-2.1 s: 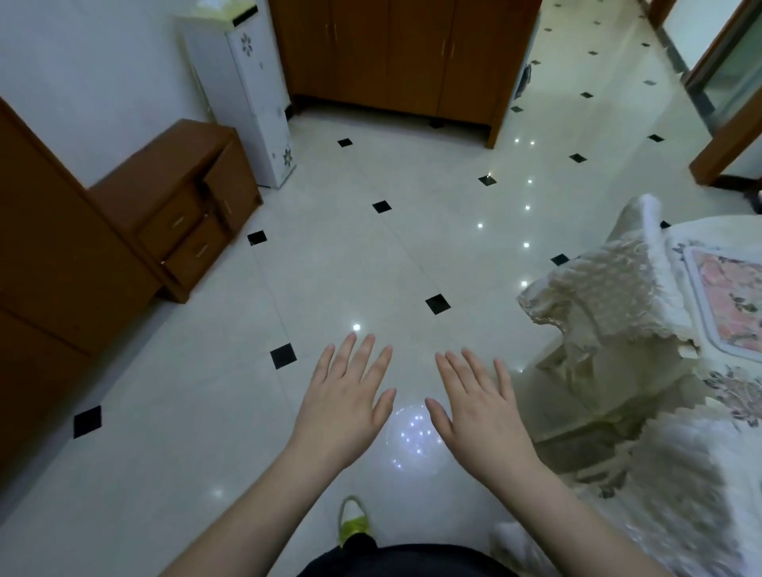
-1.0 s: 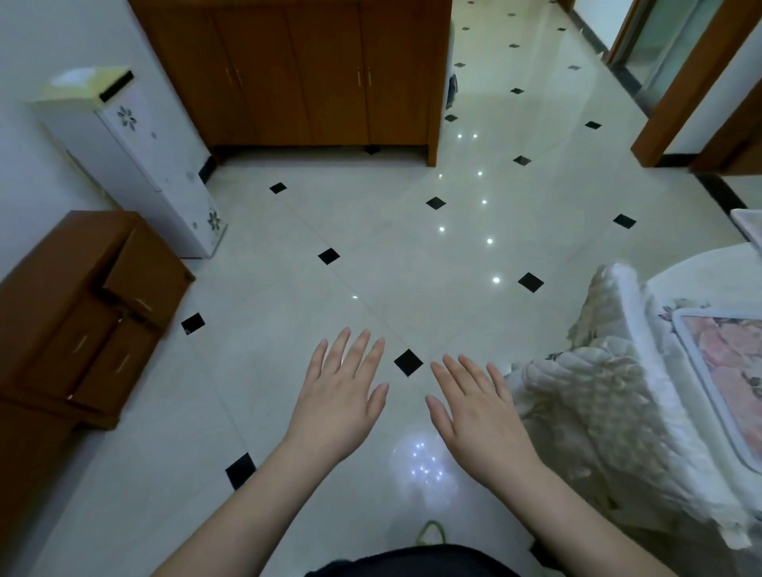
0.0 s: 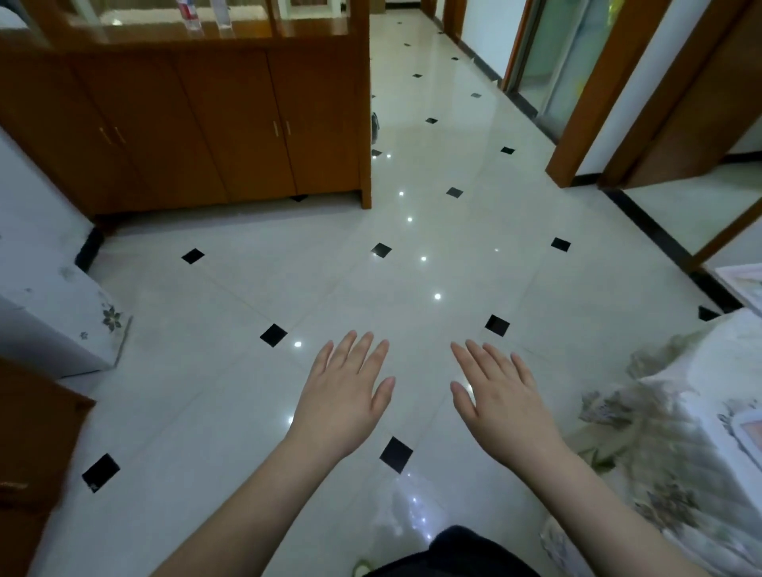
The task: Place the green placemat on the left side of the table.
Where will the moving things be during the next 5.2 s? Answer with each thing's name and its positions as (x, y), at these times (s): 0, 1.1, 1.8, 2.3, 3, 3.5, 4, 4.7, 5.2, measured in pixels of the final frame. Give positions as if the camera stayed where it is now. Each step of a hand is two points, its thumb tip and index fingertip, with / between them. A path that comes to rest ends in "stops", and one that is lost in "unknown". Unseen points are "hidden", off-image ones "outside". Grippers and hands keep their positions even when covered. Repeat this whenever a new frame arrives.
green-leaf floral placemat with pink border: (744, 285) (744, 285) (744, 285) (744, 285) (744, 285) (744, 285) (744, 285) (744, 285) outside
left hand: (383, 379)/(374, 355) (532, 206)/(529, 198) (572, 146)/(578, 150) (667, 135)/(672, 137) (739, 129)/(751, 138) outside outside outside outside
right hand: (457, 382)/(460, 350) (546, 233)/(551, 233) (600, 182)/(609, 191) (695, 151)/(701, 160) (757, 163)/outside outside outside outside outside

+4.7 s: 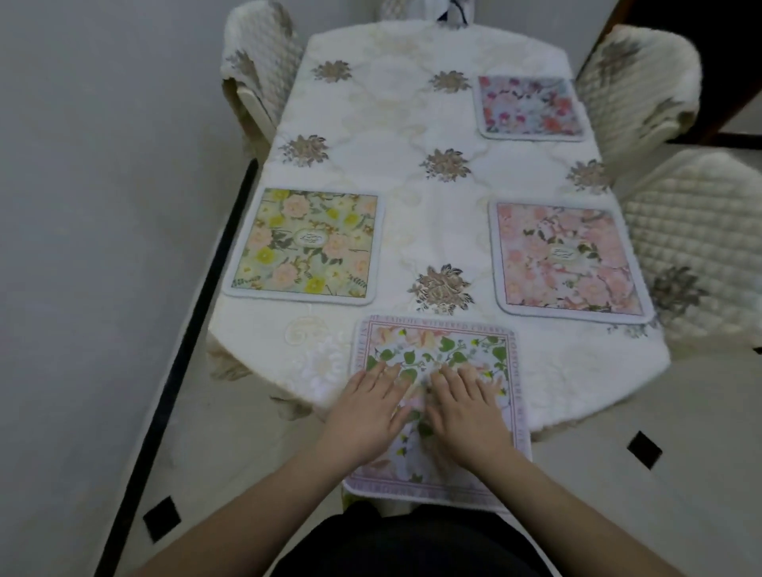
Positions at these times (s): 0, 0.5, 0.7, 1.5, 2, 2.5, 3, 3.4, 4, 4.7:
green-leaf floral placemat with pink border: (437, 407) (430, 407) (431, 408) (439, 409) (443, 410) (435, 388) (297, 442) (78, 548) (2, 484) (14, 302)
left hand: (410, 406)/(409, 370) (393, 421)/(402, 392) (390, 415)/(399, 390) (374, 399)/(377, 380) (378, 401)/(374, 388) (349, 390)/(349, 377) (193, 479)/(196, 460) outside outside outside
right hand: (432, 413)/(440, 395) (459, 426)/(463, 393) (477, 418)/(487, 382) (500, 410)/(516, 386) (516, 418)/(513, 383) (525, 379)/(515, 354) (380, 404)/(368, 376) (166, 476)/(155, 456) (91, 416)/(86, 400) (95, 262)/(101, 255)

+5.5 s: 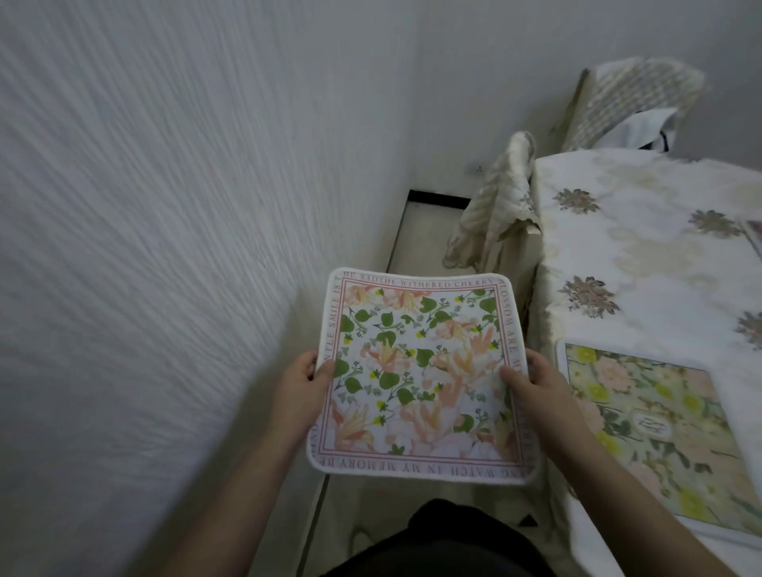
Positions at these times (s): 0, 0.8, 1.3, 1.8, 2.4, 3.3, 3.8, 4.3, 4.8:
green-leaf floral placemat with pink border: (421, 371) (476, 258) (495, 207) (531, 186) (563, 159) (602, 196) (607, 229) (605, 236) (600, 243)
left hand: (331, 359)/(338, 357) (413, 233)/(416, 235) (441, 178)/(445, 178) (488, 151)/(490, 153) (525, 127)/(529, 127) (603, 159)/(607, 163) (606, 191)/(605, 199) (602, 197)/(606, 201) (598, 203)/(605, 205)
right hand: (504, 364)/(502, 351) (545, 259)/(543, 255) (556, 214)/(558, 215) (588, 199)/(592, 199) (616, 172)/(619, 172) (618, 221)/(627, 224) (628, 255)/(629, 254) (626, 265)/(617, 271) (617, 274)/(610, 279)

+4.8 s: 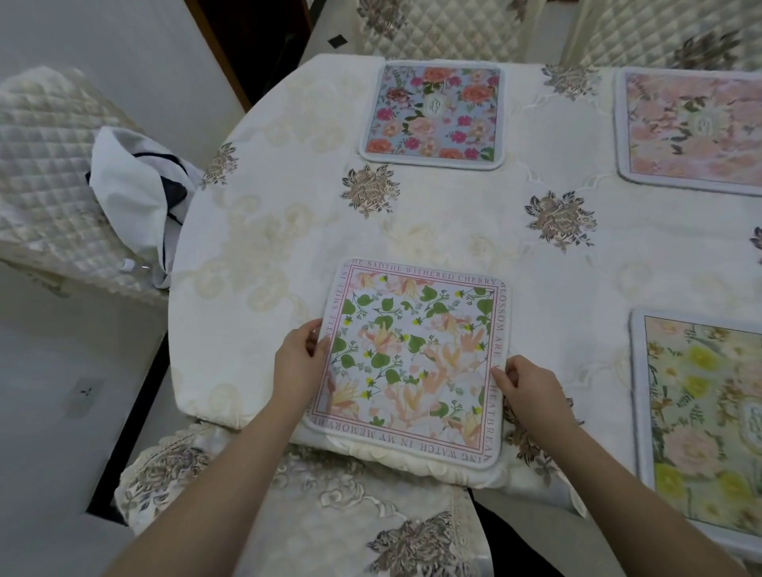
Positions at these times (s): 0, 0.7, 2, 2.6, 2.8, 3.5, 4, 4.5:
left hand: (326, 336)/(325, 320) (401, 281)/(403, 257) (394, 318)/(396, 285) (352, 353)/(350, 316) (334, 354)/(335, 316) (369, 403)/(373, 363) (325, 416)/(320, 372) (343, 422)/(330, 365)
right hand: (493, 367)/(502, 380) (407, 294)/(413, 261) (419, 314)/(425, 288) (478, 361)/(486, 326) (482, 360)/(491, 330) (404, 414)/(417, 371) (470, 434)/(483, 393) (470, 445)/(490, 394)

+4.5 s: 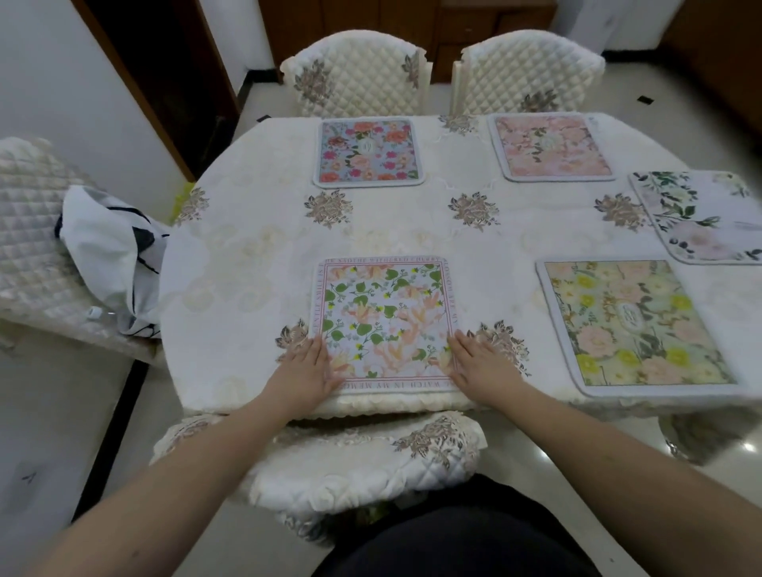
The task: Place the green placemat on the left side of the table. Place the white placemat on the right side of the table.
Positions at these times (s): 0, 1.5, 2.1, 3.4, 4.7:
left hand: (346, 368)/(323, 339) (759, 362)/(712, 346) outside outside outside
right hand: (448, 361)/(453, 332) outside outside outside outside

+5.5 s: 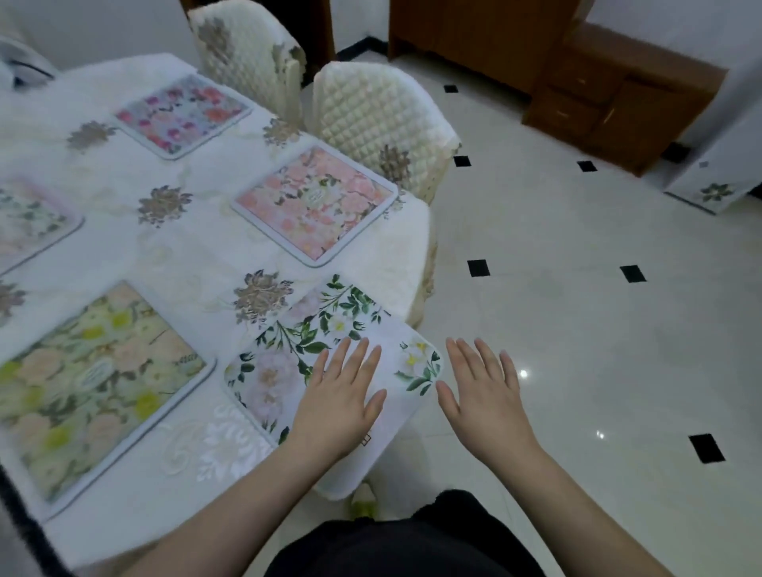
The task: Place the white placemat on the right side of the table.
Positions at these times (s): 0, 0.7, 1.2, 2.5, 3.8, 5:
white 'Beautiful' floral placemat: (331, 381) (331, 381) (340, 370) (458, 344) (650, 238) (568, 114)
left hand: (379, 390)/(370, 356) (325, 389)/(289, 372) (310, 421)/(265, 410) (371, 361)/(364, 346) (600, 206)/(594, 204) (514, 100)/(513, 100)
right hand: (443, 381)/(453, 349) (380, 322)/(365, 293) (375, 337)/(366, 305) (532, 300)/(525, 281) (730, 227)/(723, 215) (631, 98)/(625, 92)

